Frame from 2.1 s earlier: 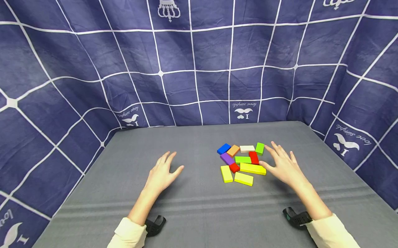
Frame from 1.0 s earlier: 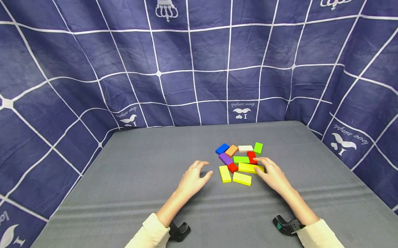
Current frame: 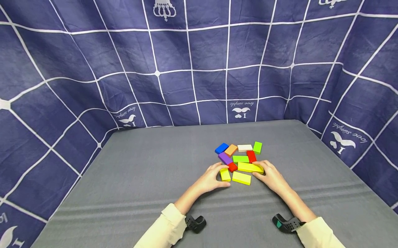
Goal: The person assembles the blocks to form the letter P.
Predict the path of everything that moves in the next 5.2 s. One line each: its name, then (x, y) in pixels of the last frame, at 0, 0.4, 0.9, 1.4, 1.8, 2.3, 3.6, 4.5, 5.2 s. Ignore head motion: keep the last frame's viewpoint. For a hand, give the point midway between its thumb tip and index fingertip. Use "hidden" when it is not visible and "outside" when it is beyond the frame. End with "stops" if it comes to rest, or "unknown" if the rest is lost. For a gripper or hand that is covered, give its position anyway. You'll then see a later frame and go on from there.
short yellow block: (225, 174) (225, 175) (212, 177) (202, 177) (203, 178) (203, 178) (202, 178) (203, 179) (205, 179)
long yellow block: (251, 168) (251, 169) (250, 170) (250, 169) (250, 169) (253, 165) (209, 201) stops
left hand: (228, 178) (228, 177) (214, 178) (203, 181) stops
right hand: (253, 170) (253, 172) (252, 172) (250, 171) (251, 172) (255, 168) (204, 199) (201, 176) (204, 178)

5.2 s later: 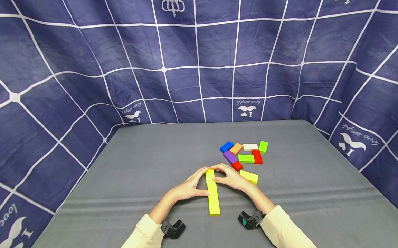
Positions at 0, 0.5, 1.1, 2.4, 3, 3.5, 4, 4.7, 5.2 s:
short yellow block: (249, 177) (249, 177) (248, 177) (219, 157) (215, 159) (212, 162) stops
purple block: (230, 157) (230, 157) (230, 157) (230, 157) (230, 157) (230, 157) (230, 157) (239, 155) (242, 147)
orange block: (236, 148) (236, 148) (236, 148) (236, 148) (236, 148) (236, 148) (236, 148) (238, 145) (241, 139)
small red square block: (238, 166) (238, 166) (238, 166) (238, 166) (238, 166) (238, 166) (238, 166) (246, 165) (249, 166)
right hand: (209, 176) (214, 172) (243, 173) (220, 161) (213, 156) (209, 160) (208, 161) (222, 152) (227, 148)

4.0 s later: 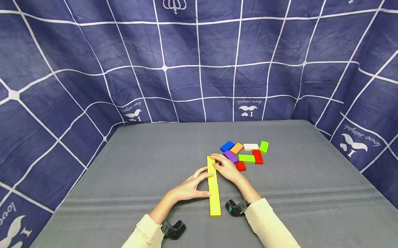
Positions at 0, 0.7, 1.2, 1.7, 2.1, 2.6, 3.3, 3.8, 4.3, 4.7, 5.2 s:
blue block: (227, 146) (227, 146) (227, 146) (224, 147) (217, 150) (213, 149) stops
purple block: (231, 156) (240, 155) (243, 147) (240, 145) (240, 145) (240, 145) (240, 145) (237, 143) (229, 145) (223, 143) (214, 140)
orange block: (237, 148) (239, 145) (241, 139) stops
green block: (247, 158) (251, 158) (253, 157) (253, 156) (253, 156) (253, 156) (253, 156) (256, 158) (253, 156) stops
red rectangular block: (258, 157) (263, 159) stops
small red square block: (241, 166) (247, 165) (250, 166) (250, 166) (250, 166) (250, 166) (250, 166) (256, 168) stops
right hand: (209, 161) (222, 152) (228, 148) (220, 148) (214, 151) (212, 151) (210, 153) (233, 149) (228, 149) (221, 146) (217, 147)

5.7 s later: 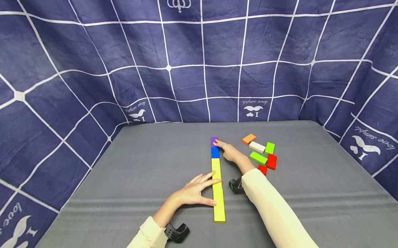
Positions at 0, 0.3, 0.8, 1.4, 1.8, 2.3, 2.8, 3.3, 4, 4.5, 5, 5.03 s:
short yellow block: (216, 180) (217, 184) (218, 189) (219, 192) stops
long yellow block: (218, 205) (219, 209) (222, 216) (222, 220) stops
short yellow block: (216, 165) (216, 168) (216, 172) (217, 175) stops
blue block: (215, 152) (215, 155) (216, 158) (216, 161) stops
purple block: (215, 142) (214, 144) (214, 147) (215, 148) stops
orange block: (249, 138) (249, 138) (249, 138) (249, 138) (249, 138) (249, 138) (249, 138) (249, 138) (240, 146) (235, 149) stops
green block: (259, 158) (259, 158) (259, 158) (259, 158) (259, 158) (259, 158) (267, 158) (270, 157) stops
red rectangular block: (272, 162) (272, 162) (272, 162) (272, 162) (272, 162) (272, 162) (279, 164) (282, 166) stops
right hand: (218, 149) (218, 151) (218, 153) (218, 155) (218, 156) (219, 155) (236, 149) (240, 144) (237, 154) (231, 156) (235, 153) (236, 153)

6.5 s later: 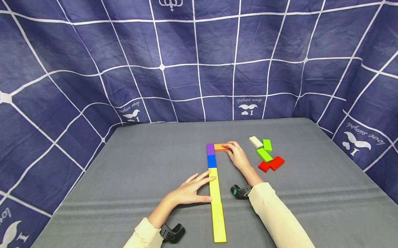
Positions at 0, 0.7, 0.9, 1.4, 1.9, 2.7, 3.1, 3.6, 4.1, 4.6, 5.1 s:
white block: (256, 142) (256, 142) (256, 142) (254, 142) (250, 144) (238, 148) stops
green block: (265, 155) (265, 155) (266, 156) (273, 156) (270, 155) stops
red rectangular block: (276, 163) (276, 163) (276, 163) (281, 163) (285, 164) stops
small red square block: (264, 167) (264, 167) (264, 167) (274, 169) stops
right hand: (223, 149) (235, 146) (240, 144) (252, 145) (250, 148) (238, 150) (236, 150) (236, 150) (237, 152) (237, 152) (244, 150)

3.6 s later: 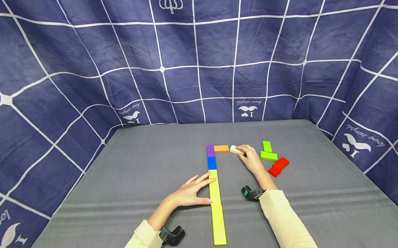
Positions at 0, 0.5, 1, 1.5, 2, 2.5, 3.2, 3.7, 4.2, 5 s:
green block: (269, 156) (269, 156) (269, 156) (269, 156) (268, 154) (271, 158) (255, 164) (250, 163) stops
small red square block: (274, 171) (274, 171) (274, 171) (274, 171) (274, 171) (274, 171) (269, 178) hidden hidden hidden
right hand: (236, 152) (237, 153) (236, 153) (244, 151) (261, 153) (266, 162) (252, 164) (247, 161) stops

